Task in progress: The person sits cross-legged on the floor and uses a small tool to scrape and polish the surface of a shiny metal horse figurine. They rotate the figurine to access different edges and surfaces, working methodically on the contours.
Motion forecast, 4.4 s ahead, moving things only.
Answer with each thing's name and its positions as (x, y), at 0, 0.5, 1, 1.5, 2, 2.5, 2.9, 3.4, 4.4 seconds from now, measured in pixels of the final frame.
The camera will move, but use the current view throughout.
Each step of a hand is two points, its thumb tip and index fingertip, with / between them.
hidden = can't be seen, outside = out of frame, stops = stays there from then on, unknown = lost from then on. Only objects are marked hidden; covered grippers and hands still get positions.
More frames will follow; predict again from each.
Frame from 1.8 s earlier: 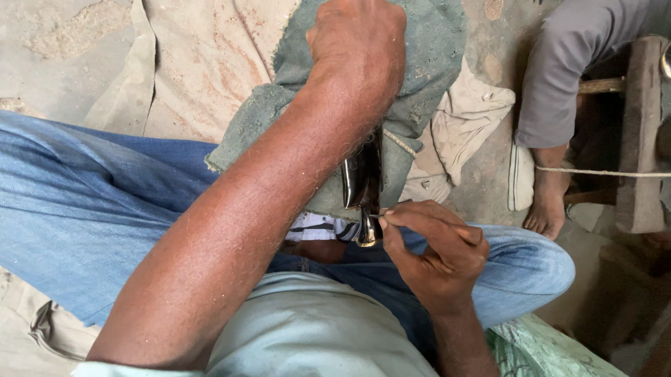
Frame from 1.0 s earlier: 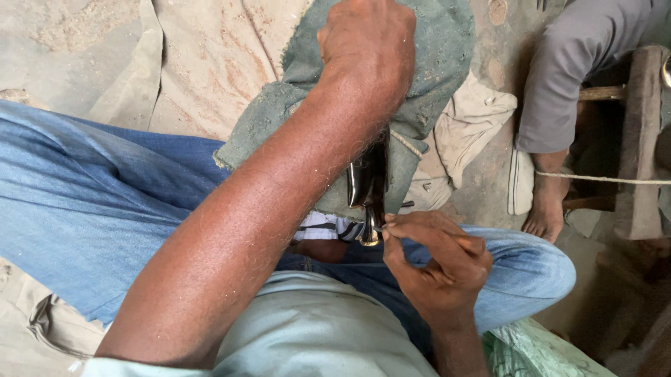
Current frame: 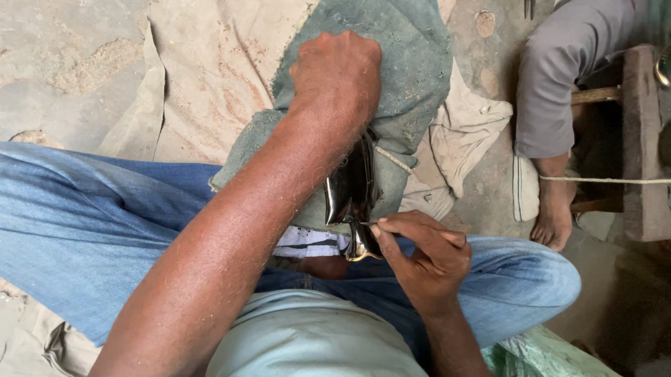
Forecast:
shiny dark metal figurine: (350, 180) (349, 180) (348, 179) (348, 181) (336, 158) (285, 195) (280, 197) (306, 193) (310, 178)
small thin scraping tool: (377, 223) (373, 224) (369, 235) (366, 241) (397, 241) (419, 198) (423, 211) (432, 187) (419, 181)
left hand: (345, 82)/(351, 75) (343, 86)/(348, 76) (345, 84)/(350, 75) (346, 82)/(349, 74) (348, 79)/(337, 69) (254, 185)/(224, 160) (259, 222)/(225, 204) (286, 222)/(238, 199) (291, 206)/(243, 183)
right hand: (376, 230)/(385, 221) (374, 232)/(381, 223) (370, 240)/(375, 232) (367, 247)/(371, 240) (402, 242)/(411, 237) (413, 202)/(421, 189) (409, 217)/(419, 203) (410, 189)/(424, 176) (403, 178)/(414, 166)

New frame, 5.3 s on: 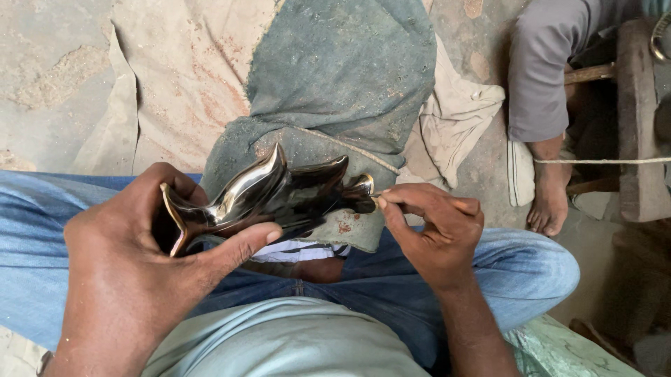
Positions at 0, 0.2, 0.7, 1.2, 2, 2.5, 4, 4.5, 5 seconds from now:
shiny dark metal figurine: (278, 201) (276, 198) (264, 193) (280, 193) (287, 239) (287, 237) (284, 235) (280, 238) (298, 236)
small thin scraping tool: (386, 197) (385, 198) (381, 208) (406, 187) (418, 197) (404, 191) (384, 199) (380, 212) (426, 199)
left hand: (262, 233)/(202, 212) (255, 230)/(197, 210) (249, 222)/(194, 211) (247, 236)/(210, 184) (243, 312)/(239, 242) (249, 301)/(227, 256) (250, 294)/(228, 239) (242, 296)/(222, 241) (237, 321)/(266, 285)
right hand: (383, 202)/(389, 192) (384, 206)/(390, 197) (377, 216)/(387, 211) (399, 187)/(408, 179) (404, 196)/(407, 187) (388, 190)/(395, 181) (380, 206)/(390, 201) (376, 219)/(384, 216) (402, 205)/(420, 186)

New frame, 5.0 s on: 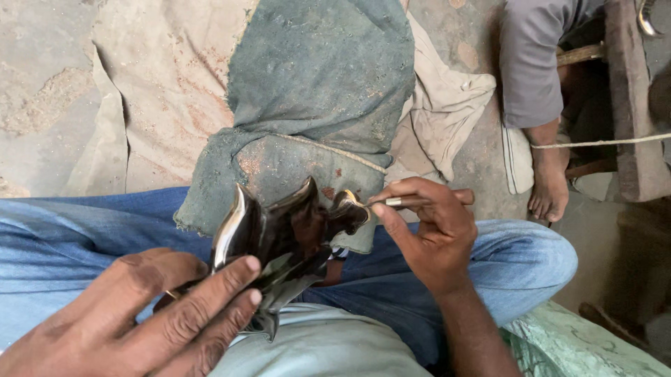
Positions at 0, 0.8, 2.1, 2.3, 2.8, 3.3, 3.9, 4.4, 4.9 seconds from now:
shiny dark metal figurine: (275, 249) (285, 255) (280, 260) (281, 259) (280, 251) (278, 250) (272, 254) (279, 263) (280, 265)
small thin scraping tool: (404, 201) (379, 209) (371, 213) stops
left hand: (215, 340)/(243, 302) (221, 338)/(265, 289) (220, 347)/(252, 299) (217, 344)/(244, 304) (211, 338)/(248, 308) (219, 333)/(255, 303) (225, 329)/(257, 289) (228, 333)/(264, 306) (227, 334)/(265, 307)
right hand: (382, 209)/(397, 188) (370, 210)/(376, 197) (364, 212)/(368, 201) (364, 214)/(368, 205) (373, 214)/(375, 207) (367, 213)/(372, 208) (371, 222)/(378, 219) (374, 219)/(384, 215) (372, 219)/(380, 212)

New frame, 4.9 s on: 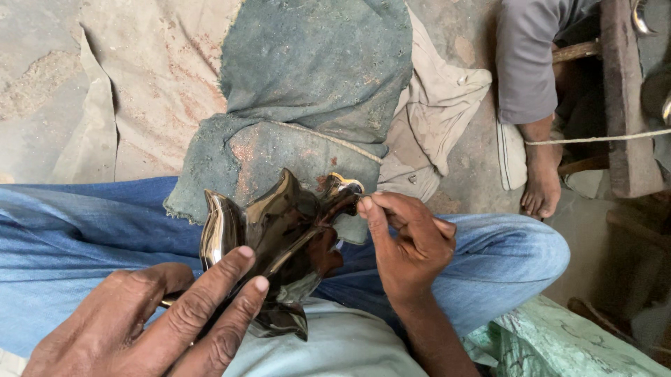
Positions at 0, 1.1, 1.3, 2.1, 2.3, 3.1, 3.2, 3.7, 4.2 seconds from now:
shiny dark metal figurine: (273, 249) (272, 243) (272, 242) (243, 197) (243, 178) (284, 121) (285, 115) (288, 120) (285, 125)
small thin scraping tool: (369, 199) (364, 208) (385, 210) (388, 237) (377, 180) (350, 165) (361, 164) (349, 162) (337, 159)
left hand: (216, 319)/(256, 291) (199, 307)/(243, 273) (200, 308)/(244, 266) (169, 218)/(172, 152) (172, 186)/(122, 105) (264, 30)/outside (280, 36)/outside (278, 57)/(255, 19) (275, 60)/(248, 30)
right hand: (367, 205)/(375, 197) (366, 216)/(376, 210) (387, 213)/(392, 212) (393, 249)/(401, 239) (376, 194)/(389, 179) (344, 172)/(356, 158) (350, 170)/(364, 151) (347, 169)/(358, 159) (339, 166)/(348, 157)

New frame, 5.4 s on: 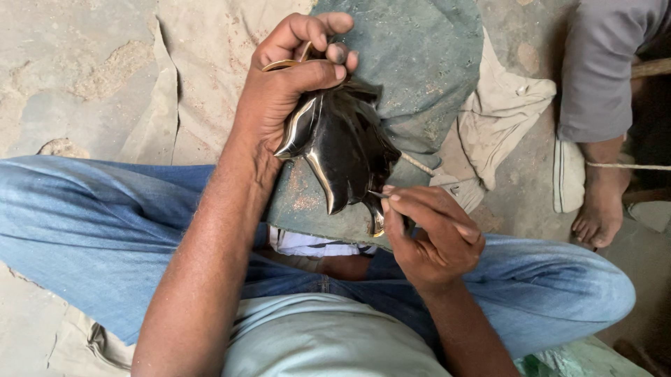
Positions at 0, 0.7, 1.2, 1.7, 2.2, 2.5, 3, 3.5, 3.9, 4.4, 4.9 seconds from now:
shiny dark metal figurine: (338, 145) (336, 143) (343, 149) (344, 150) (341, 149) (338, 150) (337, 151) (356, 145) (356, 139) (316, 151) (315, 149)
small thin scraping tool: (382, 195) (372, 212) (398, 191) (398, 192) (395, 199) (389, 204) (382, 216) (348, 226) (379, 205) (311, 211) (313, 202)
left hand: (341, 74)/(322, 51) (337, 76)/(320, 52) (351, 79)/(330, 52) (352, 80)/(332, 53) (348, 81)/(329, 55) (345, 82)/(325, 54) (342, 82)/(324, 53) (445, 55)/(438, 22) (342, 231)/(305, 192) (314, 260)/(277, 226) (309, 261)/(276, 229)
right hand: (385, 202)/(395, 201) (370, 214)/(379, 217) (400, 200)/(413, 194) (399, 199)/(412, 193) (394, 203)/(409, 200) (389, 207)/(401, 206) (381, 222)/(393, 222) (345, 235)/(357, 232) (380, 212)/(398, 202) (318, 217)/(319, 216) (322, 211)/(321, 208)

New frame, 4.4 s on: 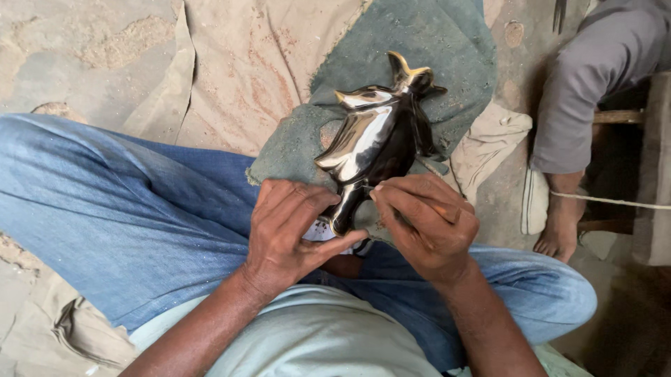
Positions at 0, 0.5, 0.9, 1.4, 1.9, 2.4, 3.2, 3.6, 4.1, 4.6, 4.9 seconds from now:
shiny dark metal figurine: (377, 136) (375, 135) (379, 135) (386, 138) (387, 139) (384, 138) (389, 139) (387, 141) (458, 134) (421, 134) (434, 129)
small thin scraping tool: (371, 188) (371, 182) (375, 188) (381, 199) (384, 204) (374, 194) (378, 202) (418, 193) hidden hidden hidden
left hand: (362, 236)/(336, 200) (356, 237)/(331, 203) (360, 238)/(337, 204) (366, 237)/(344, 205) (366, 238)/(345, 203) (360, 235)/(340, 204) (365, 236)/(345, 202) (367, 234)/(345, 203) (451, 121)/(440, 82) (498, 62)/(477, 53) (491, 54)/(468, 53)
right hand: (374, 195)/(382, 192) (375, 191)/(382, 186) (377, 197)/(385, 194) (380, 211)/(390, 205) (382, 215)/(391, 209) (376, 200)/(387, 199) (379, 213)/(388, 210) (423, 200)/(433, 197) (571, 248)/(594, 248) (615, 271)/(636, 270) (609, 258)/(628, 253)

